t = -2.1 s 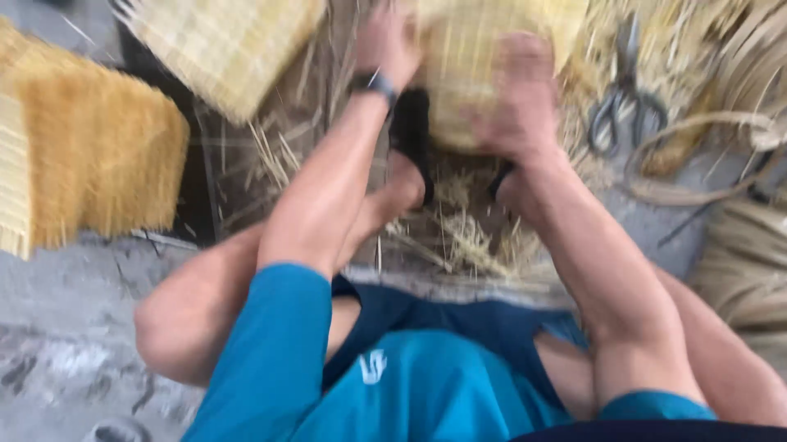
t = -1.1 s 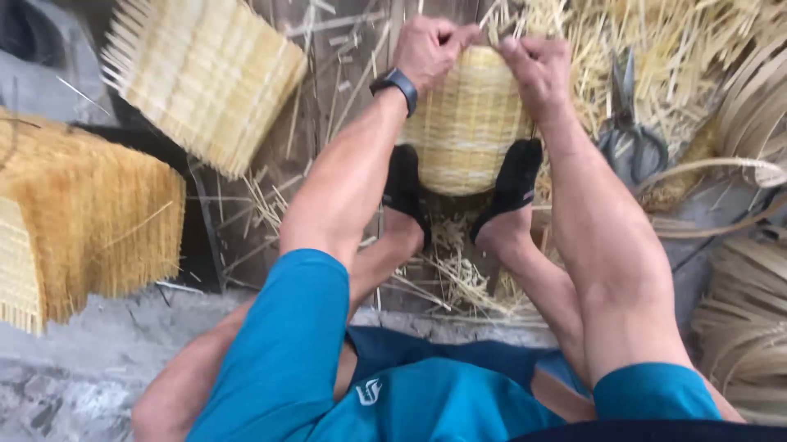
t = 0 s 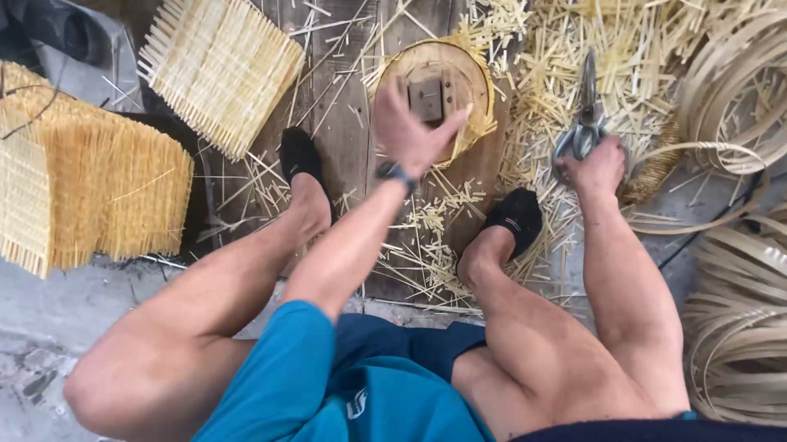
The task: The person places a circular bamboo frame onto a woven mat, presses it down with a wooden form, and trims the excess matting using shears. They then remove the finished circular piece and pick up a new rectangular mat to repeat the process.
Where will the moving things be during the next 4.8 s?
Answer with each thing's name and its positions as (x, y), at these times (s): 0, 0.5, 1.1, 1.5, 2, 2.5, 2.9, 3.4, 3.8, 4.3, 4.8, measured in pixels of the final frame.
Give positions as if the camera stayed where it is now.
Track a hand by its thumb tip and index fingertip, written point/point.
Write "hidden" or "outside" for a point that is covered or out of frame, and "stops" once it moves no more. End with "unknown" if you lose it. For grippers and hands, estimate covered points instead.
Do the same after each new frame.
large metal shears: (589, 120) (582, 140) (544, 136) (535, 129) (543, 114) (525, 127) (529, 124) (530, 118) (528, 122) (522, 119) (529, 126)
round wooden form with handle: (437, 98) (441, 119) (446, 115) (454, 126) (454, 118) (457, 143) (453, 133) (457, 132) (452, 128) (461, 136) (459, 141)
woven bamboo mat: (443, 98) (444, 119) (448, 115) (452, 126) (452, 118) (453, 138) (453, 128) (457, 128) (452, 126) (459, 133) (459, 137)
circular bamboo frame: (434, 101) (441, 119) (446, 115) (454, 126) (454, 118) (457, 143) (453, 133) (457, 132) (452, 128) (461, 136) (459, 141)
left hand: (456, 112)/(392, 73) (461, 136)/(436, 65) (463, 158)/(451, 83) (461, 169)/(468, 92) (473, 155)/(448, 85) (443, 171)/(478, 112) (482, 162)/(476, 104) (472, 173)/(488, 118) (465, 161)/(440, 91) (451, 177)/(471, 101) (465, 177)/(486, 115)
right hand: (561, 160)/(608, 140) (552, 163)/(563, 168) (521, 162)/(537, 170) (554, 152)/(575, 144) (553, 137)/(581, 135) (540, 148)/(576, 129) (542, 140)/(571, 136) (542, 137)/(574, 133) (532, 150)/(571, 123) (533, 143)/(572, 127) (545, 146)/(579, 131)

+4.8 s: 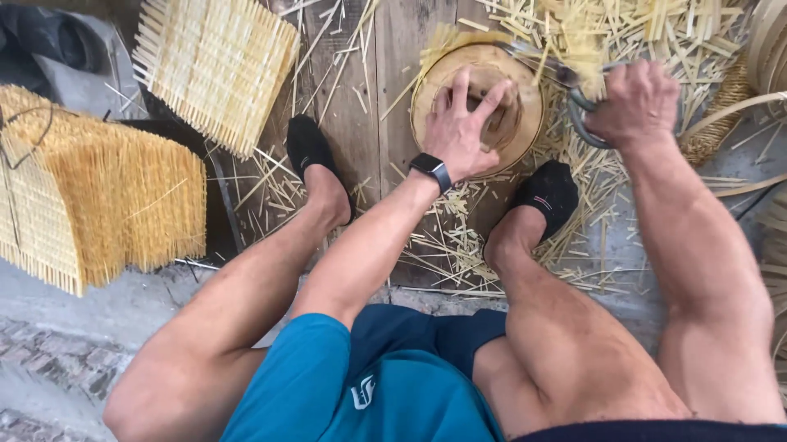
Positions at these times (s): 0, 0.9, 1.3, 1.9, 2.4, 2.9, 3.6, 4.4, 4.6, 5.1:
large metal shears: (566, 76) (576, 71) (571, 67) (564, 67) (622, 32) (652, 25) stops
round wooden form with handle: (477, 109) (482, 107) (478, 107) (474, 114) (476, 108) (485, 114) (492, 121) (486, 89) (480, 85) (470, 100)
circular bamboo frame: (477, 109) (482, 107) (478, 107) (475, 113) (476, 107) (485, 113) (492, 119) (486, 89) (479, 86) (466, 97)
left hand: (488, 149)/(508, 75) (519, 132)/(508, 57) (503, 153)/(521, 85) (475, 170)/(521, 118) (490, 159)/(515, 100) (456, 23)/(463, 51) (429, 78)/(423, 82) (451, 141)/(454, 135) (441, 136)/(442, 128) (408, 97)/(428, 87)
right hand: (588, 97)/(632, 74) (605, 96)/(638, 81) (592, 92)/(633, 83) (601, 86)/(620, 74) (624, 65)/(649, 56) (539, 80)/(549, 63) (548, 130)/(556, 126) (531, 131)/(524, 130) (531, 123)/(536, 109) (450, 164)/(480, 81)

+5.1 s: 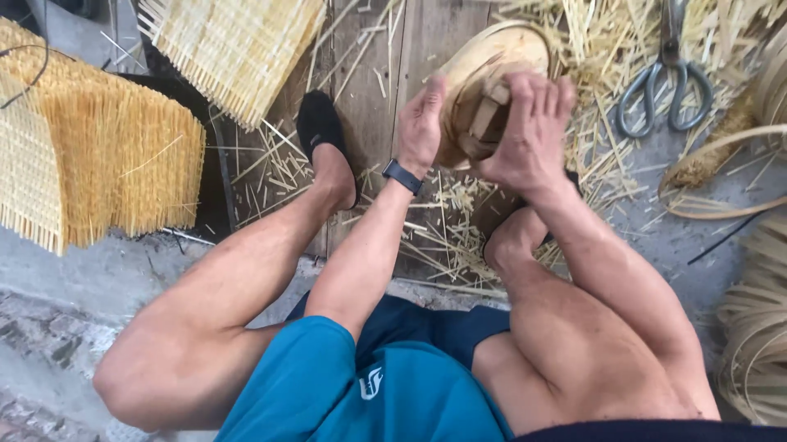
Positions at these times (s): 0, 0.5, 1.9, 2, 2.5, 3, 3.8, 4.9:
round wooden form with handle: (489, 96) (466, 119) (565, 134) (550, 127) (474, 67) (476, 72) (476, 72) hidden
circular bamboo frame: (489, 91) (465, 116) hidden hidden hidden hidden hidden hidden
woven bamboo mat: (234, 39) (234, 39) (234, 39) (234, 39) (234, 39) (196, 6) (357, 14) (484, 53)
left hand: (433, 84)/(447, 80) (400, 101)/(413, 102) outside (493, 30)/(501, 46) (368, 39)/(352, 14) (221, 12)/outside (367, 102)/(370, 38) (408, 79)/(400, 69)
right hand: (464, 156)/(511, 74) (449, 159)/(460, 85) (546, 168)/(619, 90) (558, 161)/(601, 77) (534, 94)/(525, 79) (557, 118)/(548, 117) (565, 97)/(550, 99) (553, 68)/(561, 55)

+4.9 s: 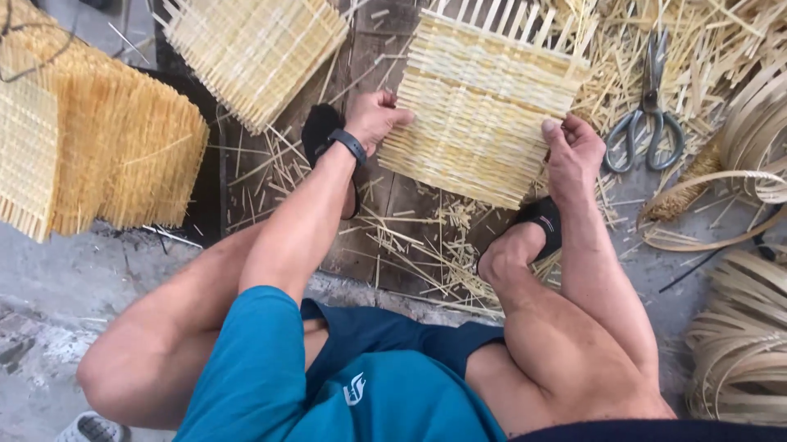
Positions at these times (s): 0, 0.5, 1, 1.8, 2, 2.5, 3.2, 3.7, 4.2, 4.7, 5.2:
woven bamboo mat: (486, 104) (487, 98) (485, 126) (477, 94) (481, 118) stops
circular bamboo frame: (713, 210) (713, 210) (713, 210) (750, 206) (727, 157) (536, 253) (484, 203) (481, 179) (474, 123) stops
left hand: (412, 117)/(405, 107) (413, 116)/(394, 88) (443, 167)/(488, 136) (455, 173)/(488, 124) (548, 116)/(561, 53) (535, 80)/(540, 107) (479, 51)/(505, 97) (445, 51)/(454, 83) (415, 82)/(411, 77) (425, 99)/(417, 94) (422, 104)/(413, 99)
right hand: (546, 126)/(552, 116) (533, 139)/(539, 129) (534, 143)/(542, 137) (658, 209)/(663, 211) (679, 209)/(667, 211) (567, 122)/(587, 94) (567, 96)/(578, 84) (650, 82)/(610, 103) (552, 118)/(561, 105) (551, 122)/(560, 114) (546, 123)/(556, 115)

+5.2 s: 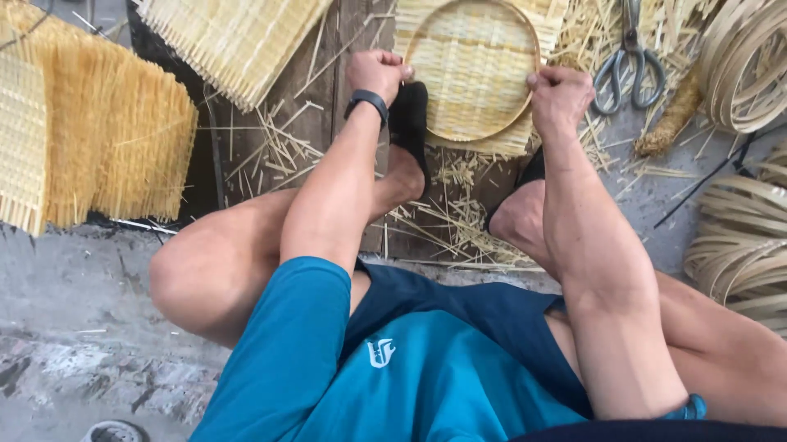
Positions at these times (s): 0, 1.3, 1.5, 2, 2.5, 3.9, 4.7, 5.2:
large metal shears: (630, 44) (630, 44) (630, 44) (630, 44) (630, 44) (630, 44) (587, 106) (555, 168)
woven bamboo mat: (477, 68) (504, 63) (492, 62) (483, 70) (474, 75) (499, 39) (506, 85) (514, 78)
circular bamboo frame: (472, 70) (496, 61) (479, 84) (480, 81) (469, 85) (492, 42) (482, 95) (492, 90)
left hand: (408, 64)/(400, 60) (471, 15)/(471, 16) (470, 17)/(482, 8) outside/(475, 11) (478, 2)/(465, 18) (487, 14)/outside (490, 135)/(494, 49) (507, 94)/(448, 25)
right hand: (534, 71)/(542, 62) (436, 123)/(446, 74) (469, 102)/(467, 63) outside/(515, 14) (535, 11)/(522, 29) (785, 57)/(786, 57) (573, 153)/(585, 143) (548, 182)/(577, 167)

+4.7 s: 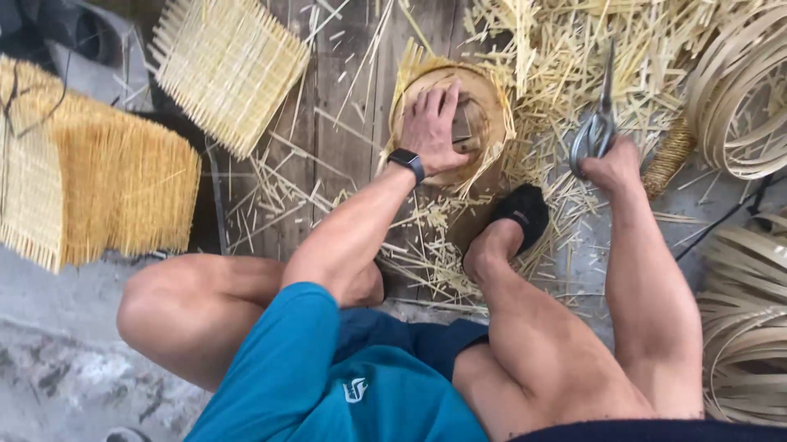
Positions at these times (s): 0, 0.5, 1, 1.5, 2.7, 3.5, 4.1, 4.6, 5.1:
large metal shears: (603, 113) (555, 187) (543, 154) (544, 129) (549, 123) (548, 130) (537, 125) (532, 114) (531, 124)
round wooden form with handle: (451, 123) (448, 122) (455, 136) (455, 129) (461, 124) (463, 139) (461, 145) (463, 135) (458, 136)
woven bamboo mat: (451, 120) (446, 119) (451, 138) (452, 129) (457, 121) (461, 135) (462, 141) (464, 129) (459, 130)
circular bamboo frame: (451, 123) (448, 122) (455, 136) (455, 129) (461, 124) (463, 139) (461, 145) (463, 135) (458, 136)
left hand: (467, 160)/(455, 78) (462, 125)/(399, 65) (422, 113)/(398, 121) (477, 152)/(434, 85) (484, 166)/(447, 87) (471, 166)/(467, 76) (469, 149)/(454, 51) (487, 167)/(471, 118) (472, 174)/(476, 115)
right hand: (581, 168)/(598, 155) (535, 206)/(572, 187) (558, 184)/(574, 180) (549, 154)/(567, 152) (566, 142)/(592, 142) (566, 149)/(588, 150) (564, 147)/(582, 136) (557, 137)/(579, 125) (557, 142)/(578, 132)

